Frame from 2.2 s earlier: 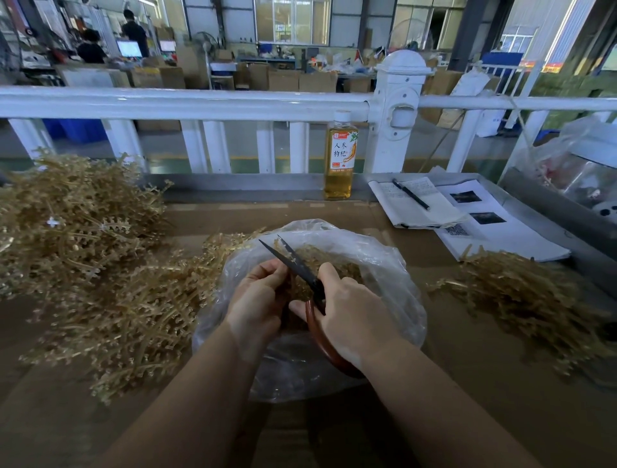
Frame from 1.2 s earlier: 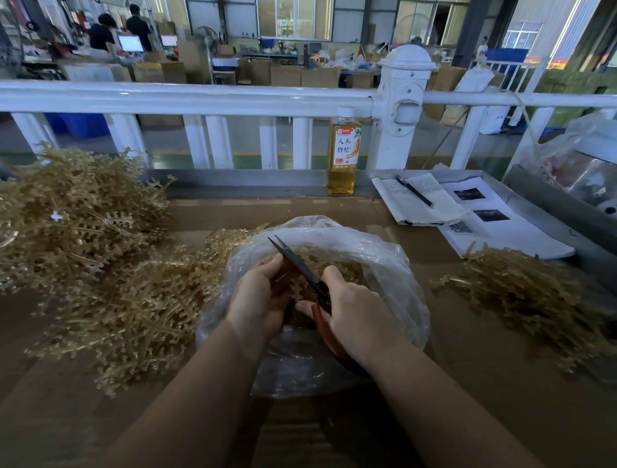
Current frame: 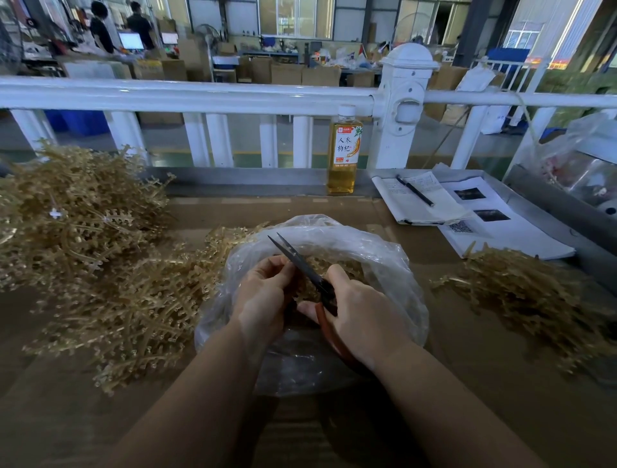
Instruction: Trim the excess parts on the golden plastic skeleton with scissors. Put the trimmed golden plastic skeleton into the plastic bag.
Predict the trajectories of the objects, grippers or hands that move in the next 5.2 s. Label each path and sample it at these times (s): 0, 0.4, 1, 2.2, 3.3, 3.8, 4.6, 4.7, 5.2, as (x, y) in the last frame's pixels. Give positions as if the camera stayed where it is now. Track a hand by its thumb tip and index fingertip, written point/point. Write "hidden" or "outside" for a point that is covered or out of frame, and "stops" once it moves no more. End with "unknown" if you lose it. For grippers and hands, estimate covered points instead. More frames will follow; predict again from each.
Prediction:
red-handled scissors: (327, 293) (326, 294) (326, 295) (324, 283) (322, 290) (314, 299) stops
golden plastic skeleton: (297, 272) (298, 270) (294, 266) (242, 241) (236, 212) (285, 233) (419, 241) (430, 235) (433, 253)
left hand: (294, 263)/(296, 263) (295, 264)/(296, 265) (294, 264)/(294, 264) (223, 235)/(237, 236) (234, 230)/(219, 219) (274, 254)/(260, 240) (286, 250)/(285, 247) (285, 248)/(285, 247) (269, 246)/(269, 242)
right hand: (297, 299)/(322, 283) (297, 298)/(324, 286) (299, 295)/(324, 283) (313, 287)/(323, 266) (313, 296)/(321, 276) (323, 266)/(312, 237) (436, 261)/(430, 255) (444, 259)/(440, 254) (407, 256)/(398, 250)

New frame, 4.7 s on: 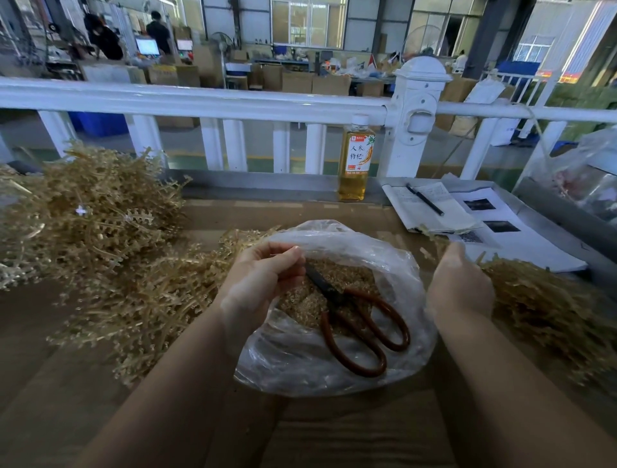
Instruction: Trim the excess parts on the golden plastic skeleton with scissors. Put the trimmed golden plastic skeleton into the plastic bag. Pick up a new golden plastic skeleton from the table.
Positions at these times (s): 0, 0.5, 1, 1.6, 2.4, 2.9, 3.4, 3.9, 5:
red-handled scissors: (338, 302) (338, 302) (333, 302) (333, 278) (334, 274) (337, 279) (342, 280) (346, 285) (366, 256)
golden plastic skeleton: (442, 243) (445, 261) (449, 283) stops
golden plastic skeleton: hidden hidden hidden hidden hidden (221, 261) (219, 233) (280, 254) (306, 268)
left hand: (300, 251)/(300, 250) (284, 248)/(284, 245) (249, 255)/(245, 245) (244, 246)/(241, 225) (265, 251)/(271, 222) (218, 259)/(197, 241) (210, 186)/(200, 196) (270, 226)/(268, 228) (296, 266)/(292, 232)
right hand: (455, 267)/(451, 263) (418, 264)/(409, 257) (346, 311)/(339, 281) (325, 283)/(333, 239) (326, 283)/(325, 257) (330, 291)/(331, 257) (335, 294)/(333, 260) (337, 289)/(329, 271) (339, 267)/(359, 243)

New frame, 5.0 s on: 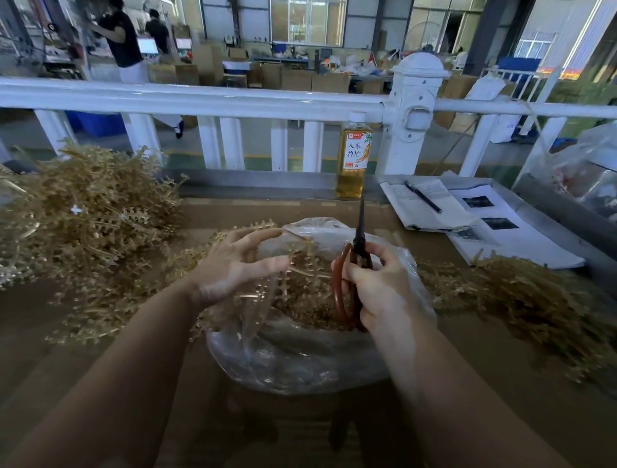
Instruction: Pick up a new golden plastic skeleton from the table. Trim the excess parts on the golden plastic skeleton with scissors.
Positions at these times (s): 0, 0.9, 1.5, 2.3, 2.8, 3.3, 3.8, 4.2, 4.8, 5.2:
red-handled scissors: (358, 253) (369, 261) (367, 262) (366, 254) (358, 248) (365, 245) (348, 263) (341, 271) (330, 283) (329, 286)
golden plastic skeleton: (301, 265) (316, 273) (316, 273) (313, 269) (310, 263) (304, 250) (306, 251) (300, 241) (288, 241) (289, 239)
left hand: (290, 264)/(288, 229) (248, 292)/(246, 253) (232, 242)/(212, 227) (329, 247)/(326, 260) (318, 269)/(320, 272) (302, 252)/(302, 251) (299, 252)/(306, 249) (291, 240)/(300, 238) (293, 246)/(290, 244) (293, 249)/(291, 246)
right hand: (335, 265)/(355, 241) (349, 272)/(367, 247) (347, 276)/(366, 251) (346, 270)/(359, 240) (341, 246)/(350, 228) (338, 242)/(357, 229) (323, 264)/(335, 254) (316, 269)/(329, 262) (304, 287)/(325, 279) (299, 294)/(322, 285)

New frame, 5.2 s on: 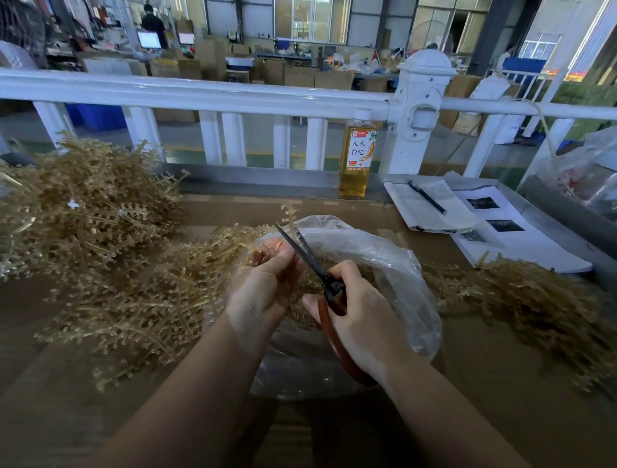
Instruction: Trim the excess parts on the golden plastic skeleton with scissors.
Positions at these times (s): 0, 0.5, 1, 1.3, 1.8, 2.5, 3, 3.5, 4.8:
red-handled scissors: (332, 288) (343, 279) (347, 273) (336, 287) (334, 290) (340, 293) (347, 284) (355, 266) (354, 247)
golden plastic skeleton: (291, 238) (301, 236) (299, 235) (285, 234) (279, 237) (286, 233) (312, 241) (321, 236) (308, 273)
left hand: (295, 249)/(293, 245) (294, 253)/(298, 239) (289, 244)/(285, 241) (279, 236)/(276, 230) (282, 245)/(276, 240) (286, 244)/(286, 241) (291, 249)/(295, 244) (291, 247)/(293, 236) (299, 246)/(322, 242)
right hand: (302, 296)/(325, 286) (316, 280)/(332, 275) (320, 275)/(336, 275) (308, 294)/(328, 285) (306, 303)/(326, 289) (309, 299)/(331, 291) (317, 286)/(337, 282) (333, 265)/(341, 266) (324, 254)/(333, 233)

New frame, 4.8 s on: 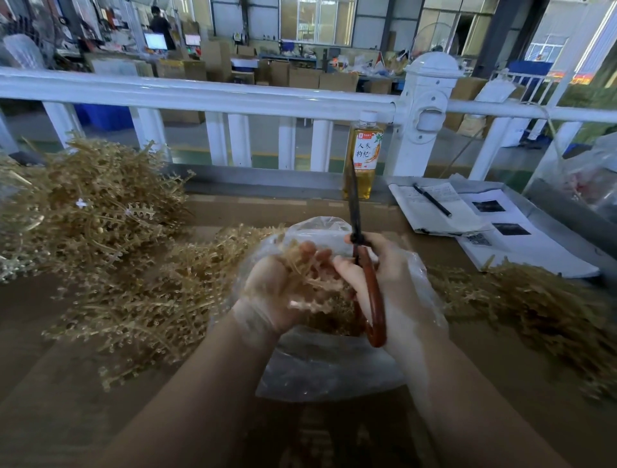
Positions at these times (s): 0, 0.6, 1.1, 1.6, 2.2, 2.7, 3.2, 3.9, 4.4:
red-handled scissors: (360, 249) (388, 243) (361, 250) (365, 249) (344, 291) (338, 295) stops
golden plastic skeleton: (313, 275) (336, 267) (318, 260) (312, 261) (262, 244) (258, 244) (260, 244) (260, 244) (265, 248)
left hand: (304, 248)/(327, 244) (265, 230)/(329, 264) (335, 266)/(325, 262) (343, 279)/(321, 278) (287, 243)/(263, 251) (287, 244)/(260, 252) (288, 246)/(263, 254) (288, 247)/(268, 250) (297, 256)/(274, 249)
right hand: (330, 256)/(339, 235) (347, 252)/(370, 229) (327, 269)/(344, 236) (334, 269)/(349, 239) (316, 295)/(335, 290) (306, 306)/(328, 290) (310, 300)/(329, 289) (310, 300)/(331, 297) (311, 296)/(332, 296)

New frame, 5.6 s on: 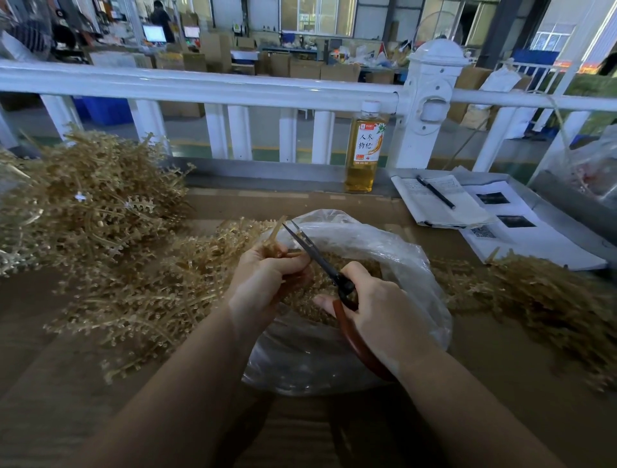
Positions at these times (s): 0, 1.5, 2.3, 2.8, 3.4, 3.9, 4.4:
left hand: (307, 262)/(294, 253) (309, 260)/(305, 258) (307, 253)/(305, 251) (307, 248)/(305, 249) (303, 248)/(303, 249) stops

